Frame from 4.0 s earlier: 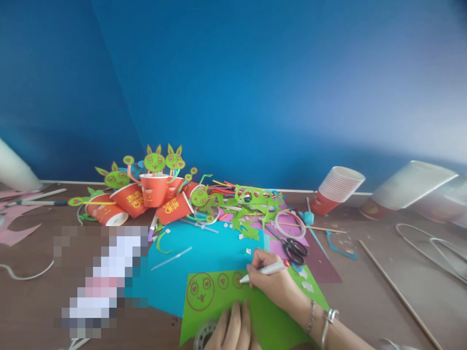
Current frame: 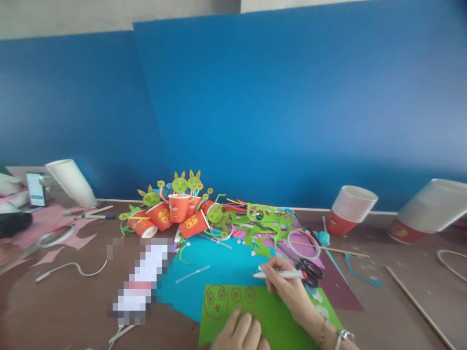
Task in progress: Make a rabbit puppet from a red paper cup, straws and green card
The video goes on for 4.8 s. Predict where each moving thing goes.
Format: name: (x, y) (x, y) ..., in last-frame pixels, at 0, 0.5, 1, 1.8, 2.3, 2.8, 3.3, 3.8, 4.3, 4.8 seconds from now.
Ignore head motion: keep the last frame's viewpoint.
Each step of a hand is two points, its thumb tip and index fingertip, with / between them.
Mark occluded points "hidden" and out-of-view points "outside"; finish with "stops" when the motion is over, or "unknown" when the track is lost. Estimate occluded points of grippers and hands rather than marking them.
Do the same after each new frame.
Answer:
white marker with red end: (280, 275) (288, 268) (298, 264) (289, 260) (281, 269) (278, 245) (245, 250) (252, 246) (255, 257) (263, 265)
green card with rabbit drawings: (270, 319) (270, 319) (270, 319) (270, 319) (270, 319) (270, 319) (270, 319) (275, 314) (267, 305) (254, 309)
clear tape roll: hidden (227, 341) (217, 271) (211, 254) stops
red marker cap: hidden hidden hidden (248, 249) (252, 270) (260, 252) (230, 244) (236, 249) (235, 266) hidden
left hand: (264, 337)/(259, 339) outside/(224, 329) (213, 277)/(223, 251) (247, 250)/(247, 250) (251, 269)/(254, 271) (238, 267)/(242, 256) (247, 320)/(245, 281) (271, 341)/(279, 333) (245, 274)/(243, 256) (250, 271)/(252, 260)
right hand: (261, 264)/(269, 277) (280, 258)/(271, 258) (291, 255)/(288, 255) (290, 241)/(284, 266) (278, 246)/(277, 273) (272, 233)/(269, 248) (261, 259)/(256, 252) (260, 244)/(259, 246) (261, 247)/(265, 254) (252, 246)/(267, 264)

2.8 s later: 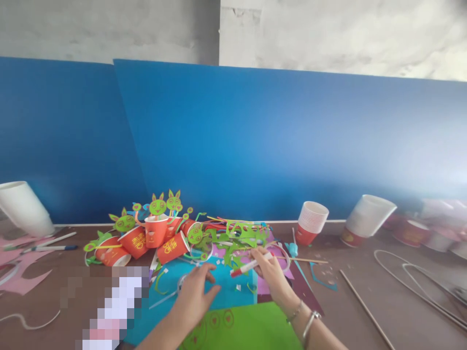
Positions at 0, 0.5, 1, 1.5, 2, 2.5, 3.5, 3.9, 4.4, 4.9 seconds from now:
white marker with red end: (252, 264) (223, 272) (229, 267) (230, 281) (238, 288) (247, 287) (238, 325) (238, 330) (241, 318) (240, 321)
green card with rabbit drawings: (248, 329) (248, 329) (248, 337) (239, 331) (229, 337) (232, 331) (246, 321) stops
red marker cap: (236, 273) (208, 266) (214, 272) (211, 292) hidden hidden hidden hidden hidden hidden
left hand: (216, 292)/(220, 278) (224, 348)/(223, 305) outside (221, 300)/(219, 280) (226, 295)/(229, 283) outside/(200, 315) (183, 335)/(201, 294) stops
right hand: (246, 253)/(245, 267) (238, 279)/(233, 272) (237, 264)/(235, 266) (234, 271)/(239, 277) (227, 270)/(241, 286) (244, 274)/(239, 291) (226, 320)/(236, 328) (227, 325)/(236, 332) (230, 309)/(239, 319) (231, 313)/(238, 321)

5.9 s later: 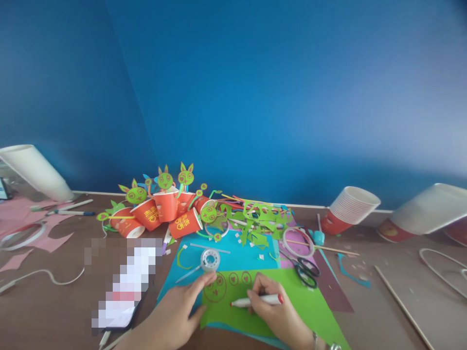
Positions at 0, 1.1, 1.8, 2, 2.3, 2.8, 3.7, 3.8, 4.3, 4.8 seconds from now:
white marker with red end: (257, 300) (259, 296) (262, 303) (262, 306) (272, 300) (269, 304) (267, 296) (267, 294) (267, 293) (270, 297)
right hand: (247, 291)/(256, 301) (249, 285)/(259, 296) (251, 294)/(260, 303) (251, 295)/(261, 303) (259, 289)/(269, 300) (259, 295)/(267, 304) (256, 287)/(266, 298) (256, 284)/(266, 295) (256, 284)/(267, 295) (262, 288)/(270, 298)

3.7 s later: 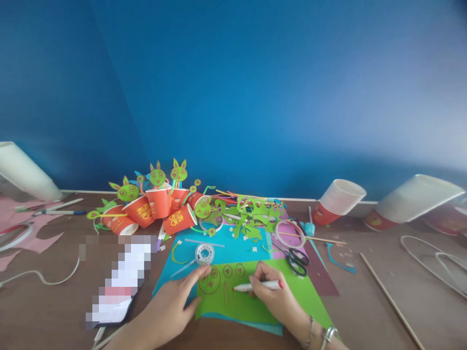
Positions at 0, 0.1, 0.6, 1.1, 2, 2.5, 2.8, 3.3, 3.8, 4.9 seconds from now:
white marker with red end: (259, 286) (259, 284) (259, 283) (262, 286) (256, 294) (254, 296) (252, 295) stops
right hand: (249, 278)/(258, 287) (249, 275)/(258, 285) (249, 275)/(259, 285) (255, 278)/(262, 287) (246, 285)/(255, 293) (244, 290)/(253, 296) (243, 289)/(252, 297) stops

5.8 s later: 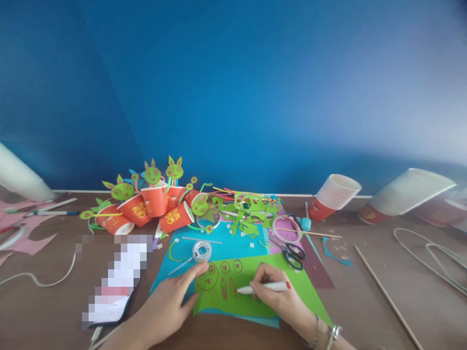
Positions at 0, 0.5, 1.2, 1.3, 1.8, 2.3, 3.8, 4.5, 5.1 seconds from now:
white marker with red end: (263, 288) (260, 291) (258, 285) (258, 285) (260, 289) (259, 287) (262, 293) (260, 305) (226, 236)
left hand: (193, 293)/(209, 265) (193, 295)/(208, 264) (194, 294)/(207, 265) (194, 295)/(208, 265) (193, 295)/(208, 265) (194, 294)/(208, 264) (222, 304)/(223, 250) (222, 322)/(237, 253) (215, 237)/(221, 235)
right hand: (248, 279)/(257, 288) (246, 284)/(257, 292) (245, 278)/(255, 287) (246, 279)/(256, 287) (247, 282)/(258, 291) (247, 280)/(256, 288) (249, 281)/(258, 289) (238, 307)/(253, 310) (298, 255)/(288, 249)

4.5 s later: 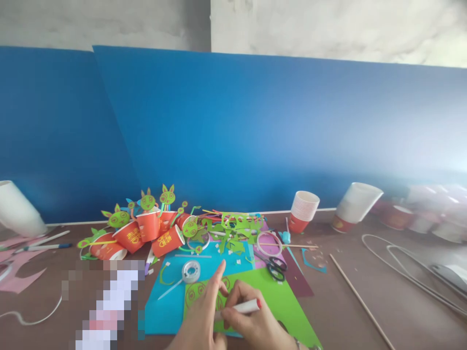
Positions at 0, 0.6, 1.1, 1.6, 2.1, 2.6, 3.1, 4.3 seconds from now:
white marker with red end: (239, 309) (213, 253) (207, 253) (207, 253) hidden hidden hidden hidden
green card with rabbit drawings: (259, 295) (259, 295) (242, 300) (236, 295) (209, 226) (216, 233) (200, 221) (206, 223)
black-handled scissors: (273, 265) (272, 265) (274, 261) (291, 262) (285, 247) (255, 262) (251, 272) (251, 276)
left hand: (209, 337)/(221, 265) (203, 255)/(209, 254) (222, 298)/(225, 276) (221, 283)/(219, 277) (209, 242)/(205, 239) (222, 253)/(223, 246) (214, 242)/(214, 234) (217, 245)/(216, 242)
right hand: (221, 313)/(234, 316) (279, 266)/(272, 262) (283, 265)/(271, 259) (296, 266)/(286, 262) (286, 256)/(278, 246) (240, 271)/(249, 257) (250, 280)/(242, 273) (245, 284)/(240, 284)

